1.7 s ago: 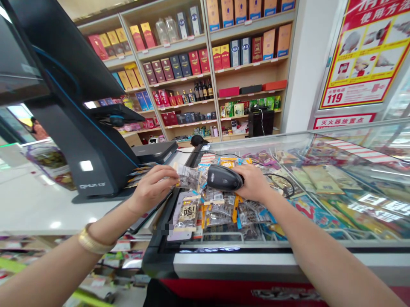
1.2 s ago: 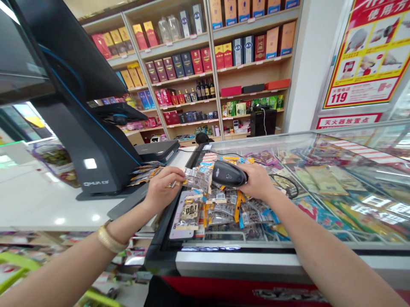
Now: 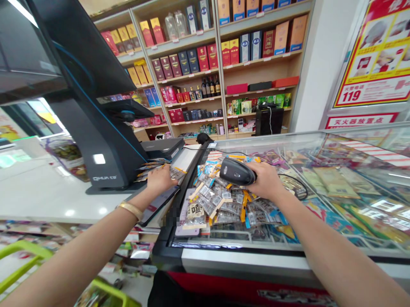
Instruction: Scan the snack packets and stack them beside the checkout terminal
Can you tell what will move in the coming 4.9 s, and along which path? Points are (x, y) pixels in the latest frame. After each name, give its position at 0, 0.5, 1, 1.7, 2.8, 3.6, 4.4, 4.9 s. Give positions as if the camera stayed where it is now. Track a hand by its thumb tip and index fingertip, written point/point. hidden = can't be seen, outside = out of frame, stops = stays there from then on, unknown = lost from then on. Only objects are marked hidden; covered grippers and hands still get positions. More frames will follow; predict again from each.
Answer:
orange-edged snack packet: (176, 173) (181, 163) (199, 172) (210, 183) (210, 183) (210, 183) hidden hidden
blue-edged snack packet: hidden hidden hidden hidden (165, 148) (194, 151) (212, 170) (211, 185)
left hand: (175, 181)/(169, 168) (174, 173)/(176, 157) (191, 180)/(198, 164) (169, 166)/(172, 163) (158, 149)/(160, 150) (195, 161)/(189, 174) (212, 171)/(207, 183) (151, 162)/(152, 161)

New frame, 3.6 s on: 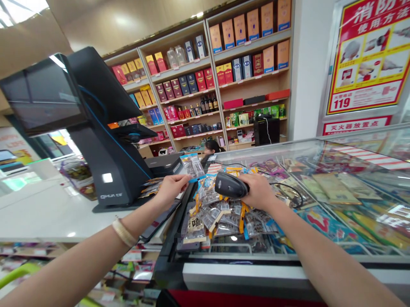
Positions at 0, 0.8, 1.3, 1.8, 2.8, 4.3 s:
black handheld barcode scanner: (231, 186) (237, 179) (239, 182) (239, 183) (233, 184) (244, 175)
blue-edged snack packet: (193, 166) (211, 182) (210, 198) stops
orange-edged snack packet: hidden hidden hidden (158, 179) (195, 180) (217, 181)
left hand: (194, 176)/(189, 188) (211, 184)/(206, 196) (155, 178)/(156, 177) (157, 177)/(157, 181) (180, 193)/(193, 190) (164, 185)/(167, 178)
right hand: (239, 192)/(234, 185) (243, 187)/(238, 178) (244, 189)/(240, 180) (245, 190)/(240, 182) (240, 191)/(235, 182) (249, 182)/(247, 175)

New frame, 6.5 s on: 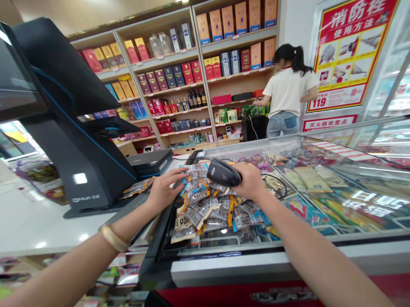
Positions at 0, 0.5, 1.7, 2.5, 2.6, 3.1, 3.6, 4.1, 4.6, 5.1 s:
black handheld barcode scanner: (224, 174) (229, 171) (228, 175) (221, 180) (223, 177) (231, 168) (231, 170) (230, 171) (225, 177) (221, 181)
blue-edged snack packet: (197, 172) (198, 184) (198, 184) hidden hidden hidden hidden hidden hidden hidden
orange-edged snack packet: hidden hidden (145, 175) (186, 179) (189, 181) (212, 181) (205, 181) (205, 181) (205, 181) hidden
orange-edged snack packet: hidden hidden hidden hidden hidden hidden hidden (150, 185) (168, 171) (185, 177)
left hand: (184, 182)/(190, 178) (187, 183)/(191, 170) (135, 179)/(141, 176) (175, 186)/(181, 187) (177, 184)/(183, 185) (214, 191)/(216, 174) (175, 178)/(171, 166) (146, 188)/(145, 188) (156, 178)/(166, 174) (173, 186)/(187, 183)
right hand: (230, 181)/(225, 170) (233, 180)/(230, 170) (233, 182)/(230, 173) (227, 187)/(224, 179) (229, 185)/(225, 175) (234, 177)/(233, 169) (235, 178)/(233, 168) (234, 179)/(232, 170) (231, 184)/(227, 175) (225, 188)/(223, 180)

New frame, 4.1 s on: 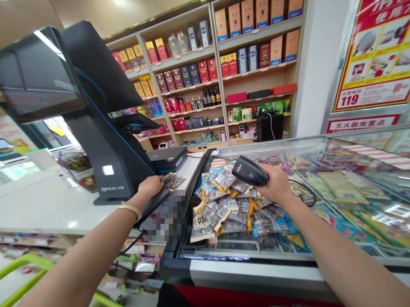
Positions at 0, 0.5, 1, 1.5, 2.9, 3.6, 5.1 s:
black handheld barcode scanner: (250, 171) (244, 176) (240, 181) (251, 168) (252, 170) (247, 173) (236, 183)
orange-edged snack packet: (167, 179) (187, 167) (204, 175) (223, 176) (224, 182) (224, 182) hidden
cream-edged snack packet: hidden hidden hidden hidden (163, 180) (186, 160) (210, 190)
left hand: (163, 182)/(162, 182) (176, 173)/(185, 171) (192, 182)/(207, 181) (212, 179)/(222, 174) (153, 183)/(152, 185) (177, 172)/(183, 165) (205, 179)/(207, 176)
right hand: (254, 180)/(251, 170) (250, 185)/(246, 175) (244, 189)/(242, 180) (255, 177)/(252, 167) (256, 179)/(252, 167) (252, 181)/(248, 171) (244, 190)/(241, 183)

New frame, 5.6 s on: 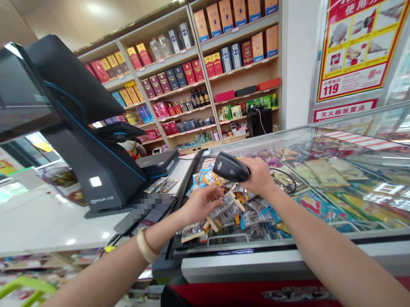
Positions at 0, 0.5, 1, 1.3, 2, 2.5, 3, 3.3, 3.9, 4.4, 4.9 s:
black handheld barcode scanner: (231, 168) (232, 169) (233, 172) (232, 172) (219, 188) (229, 171) (230, 173) (230, 173) (231, 173) (229, 175) (224, 181)
cream-edged snack packet: (225, 209) (237, 241) stops
cream-edged snack packet: hidden (155, 186) (158, 184) (156, 178) (195, 178) (217, 197) (234, 219) stops
blue-edged snack packet: hidden hidden hidden hidden hidden hidden hidden (160, 184) (159, 173) (177, 174) (187, 177)
left hand: (223, 203)/(222, 200) (200, 193)/(204, 190) (159, 188)/(150, 183) (155, 184)/(149, 173) (192, 187)/(190, 166) (210, 206)/(208, 181) (206, 203)/(206, 190) (165, 184)/(159, 186) (153, 178)/(155, 181) (172, 181)/(169, 172) (181, 186)/(175, 168)
right hand: (238, 177)/(232, 166) (237, 177)/(234, 167) (237, 179)/(234, 170) (237, 180)/(233, 171) (229, 193)/(223, 183) (233, 180)/(230, 169) (235, 180)/(232, 171) (235, 180)/(232, 172) (236, 180)/(233, 172) (234, 181)/(231, 172) (231, 187)/(227, 180)

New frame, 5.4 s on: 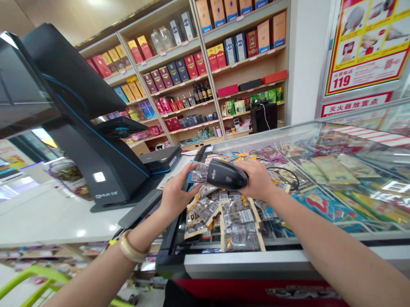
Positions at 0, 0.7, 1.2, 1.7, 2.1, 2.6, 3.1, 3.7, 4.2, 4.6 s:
black handheld barcode scanner: (227, 175) (233, 168) (234, 170) (234, 170) (231, 173) (231, 171) (238, 158) (246, 207) (249, 194) (258, 170)
blue-edged snack packet: (201, 173) (235, 202) stops
cream-edged snack packet: (169, 183) (169, 183) (171, 182) (170, 171) (180, 172) (189, 179) (210, 194) hidden hidden hidden
left hand: (201, 184)/(196, 166) (205, 193)/(206, 184) (173, 186)/(166, 178) (171, 178)/(166, 166) (179, 184)/(173, 167) (185, 190)/(181, 171) (219, 215)/(209, 183) (237, 233)/(227, 186) (236, 221)/(231, 177) (224, 198)/(218, 177)
right hand: (233, 183)/(229, 173) (240, 177)/(235, 167) (239, 178)/(236, 169) (238, 178)/(236, 168) (237, 180)/(232, 170) (239, 178)/(233, 169) (241, 168)/(241, 157) (247, 231)/(247, 194) (247, 211)/(249, 181) (255, 177)/(256, 157)

